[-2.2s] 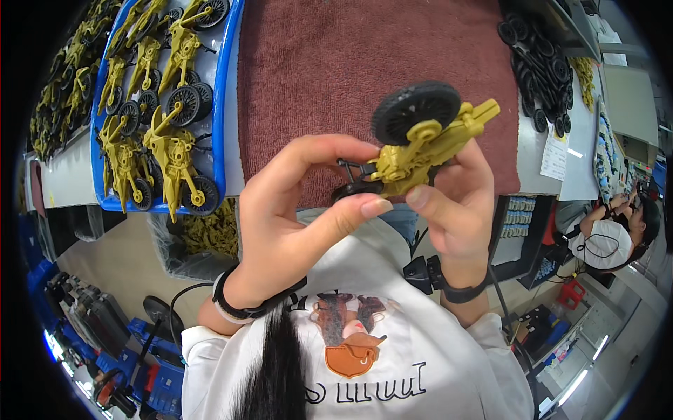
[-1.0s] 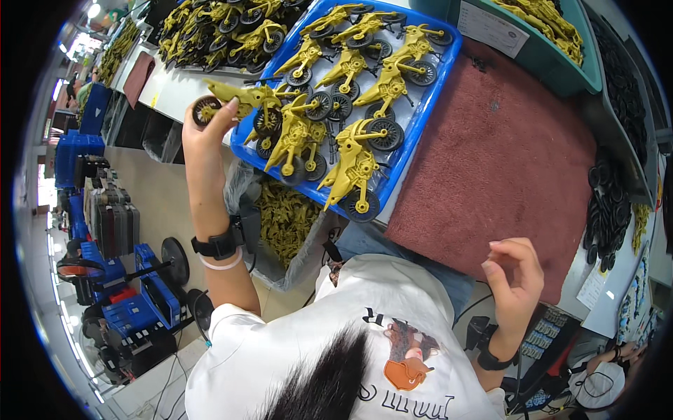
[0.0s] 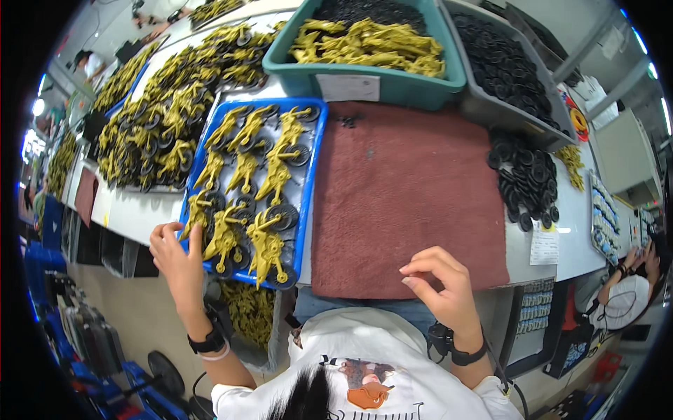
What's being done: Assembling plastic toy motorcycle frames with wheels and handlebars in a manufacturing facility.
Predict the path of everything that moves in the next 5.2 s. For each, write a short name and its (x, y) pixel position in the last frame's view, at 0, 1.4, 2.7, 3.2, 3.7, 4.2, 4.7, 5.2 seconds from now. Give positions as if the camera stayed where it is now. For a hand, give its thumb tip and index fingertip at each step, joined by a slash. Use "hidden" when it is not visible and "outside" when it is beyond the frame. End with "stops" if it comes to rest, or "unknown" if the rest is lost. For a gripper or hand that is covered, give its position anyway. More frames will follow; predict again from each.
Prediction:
left hand: (193, 229)/(175, 228) (276, 232)/(256, 194) (292, 225)/(261, 191) (277, 232)/(252, 194) (287, 239)/(276, 200) (376, 259)/(386, 241) (370, 262)/(382, 236) (361, 286)/(360, 254)
right hand: (409, 279)/(407, 272) outside unknown

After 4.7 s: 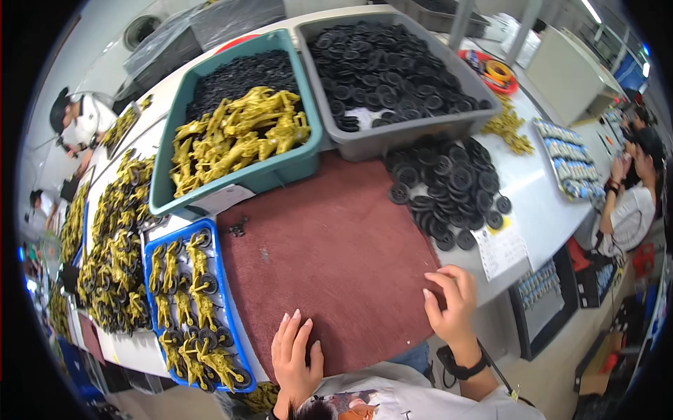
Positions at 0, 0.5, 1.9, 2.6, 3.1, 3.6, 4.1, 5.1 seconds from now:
left hand: (313, 346)/(310, 324) (320, 363)/(307, 336) (331, 357)/(321, 331) (319, 335)/(310, 306) (297, 378)/(293, 363) outside outside outside
right hand: (428, 292)/(430, 280) (422, 322)/(429, 288) (422, 331)/(422, 288) unknown

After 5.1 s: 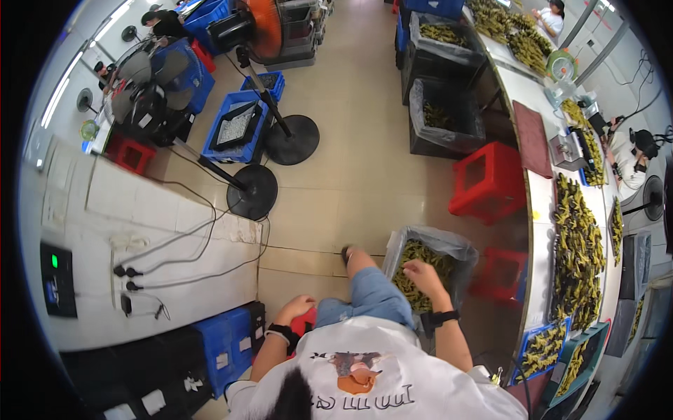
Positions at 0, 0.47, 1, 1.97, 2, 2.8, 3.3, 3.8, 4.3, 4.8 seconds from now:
left hand: (312, 302)/(311, 300) (312, 187)/(313, 191) (334, 56)/(333, 58) (315, 11)/(315, 14) (315, 10)/(315, 13) outside outside outside/(313, 5) outside outside
right hand: (406, 270)/(406, 265) (396, 147)/(396, 147) (371, 72)/(371, 75) (355, 3)/(357, 5) (355, 3)/(356, 5) outside (327, 4)/(330, 6) outside outside outside

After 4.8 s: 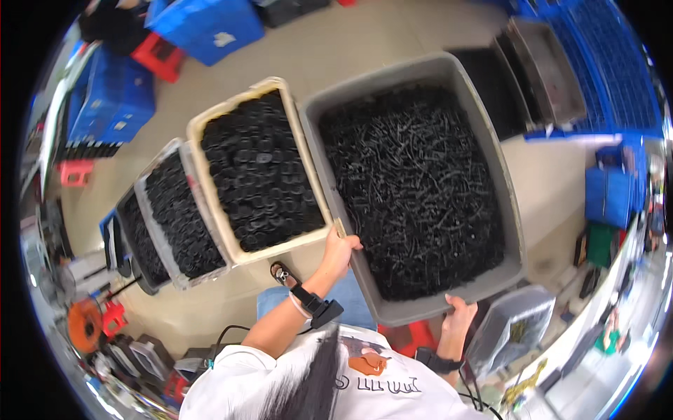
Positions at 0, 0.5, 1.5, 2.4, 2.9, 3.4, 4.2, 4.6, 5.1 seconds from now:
gray bin of small black plastic parts: (412, 191) (176, 284) (149, 375) (127, 377) (116, 364) (103, 346) (108, 352) (118, 357) (128, 351)
left hand: (359, 240)/(355, 223) (204, 327)/(199, 317) (174, 380)/(177, 383) (145, 382)/(147, 384) (130, 371)/(131, 371) (115, 352)/(116, 352) (116, 355)/(117, 357) (123, 358)/(125, 359) (124, 352)/(127, 352)
right hand: (449, 297)/(462, 286) (286, 319)/(285, 297) (137, 345)/(136, 345) (121, 357)/(120, 355) (110, 348)/(110, 346) (97, 333)/(97, 332) (100, 339)/(99, 338) (108, 345)/(108, 344) (112, 338)/(112, 336)

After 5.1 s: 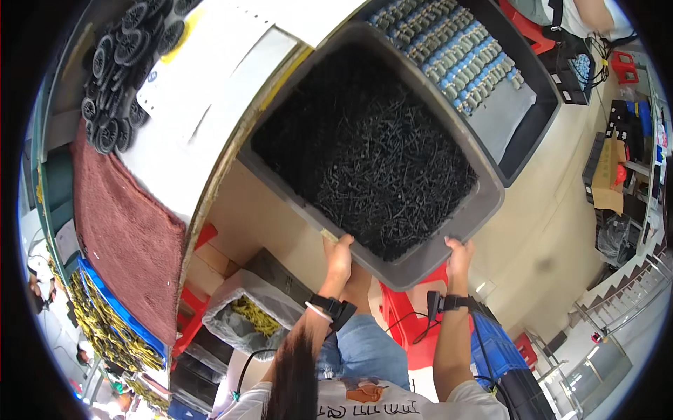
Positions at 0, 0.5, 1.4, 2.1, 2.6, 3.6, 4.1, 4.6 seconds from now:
gray bin of small black plastic parts: (366, 157) (367, 163) (389, 169) (408, 190) (384, 172) (414, 192) (369, 190) (369, 190)
red plastic stool: (415, 315) (415, 315) (427, 316) (426, 319) (399, 315) (398, 317) (371, 311) (365, 322)
left hand: (351, 238)/(341, 229) (357, 237)/(346, 226) (317, 226)/(321, 224) (300, 191)/(308, 186) (286, 180)/(287, 177) (304, 197)/(310, 198) (250, 249)/(243, 233) (253, 256)/(258, 245)
right hand: (447, 239)/(454, 229) (448, 234)/(456, 223) (390, 334)/(396, 325) (400, 318)/(403, 312) (346, 318)/(348, 318) (384, 313)/(406, 306) (336, 301)/(347, 290) (322, 293)/(326, 283)

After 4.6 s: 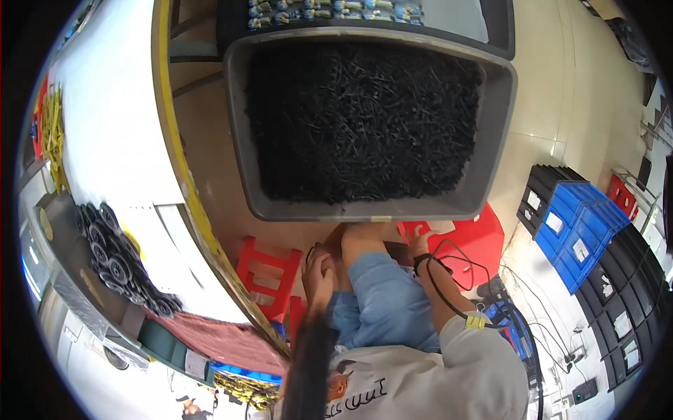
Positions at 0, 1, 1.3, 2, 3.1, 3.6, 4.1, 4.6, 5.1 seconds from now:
red plastic stool: (463, 247) (438, 244) (378, 183) (428, 207) stops
left hand: (330, 266)/(328, 254) (355, 248)/(347, 233) (331, 250)/(321, 239) (295, 366)/(288, 367) (261, 313)/(257, 306) (303, 354)/(289, 353) (297, 356)/(284, 357) stops
right hand: (411, 245)/(410, 233) (388, 198)/(395, 192) (397, 181)/(399, 175) (357, 217)/(348, 205) (593, 100)/(586, 82) (444, 232)/(441, 216) (443, 205)/(438, 192) (526, 210)/(527, 211) (458, 147)/(462, 131)

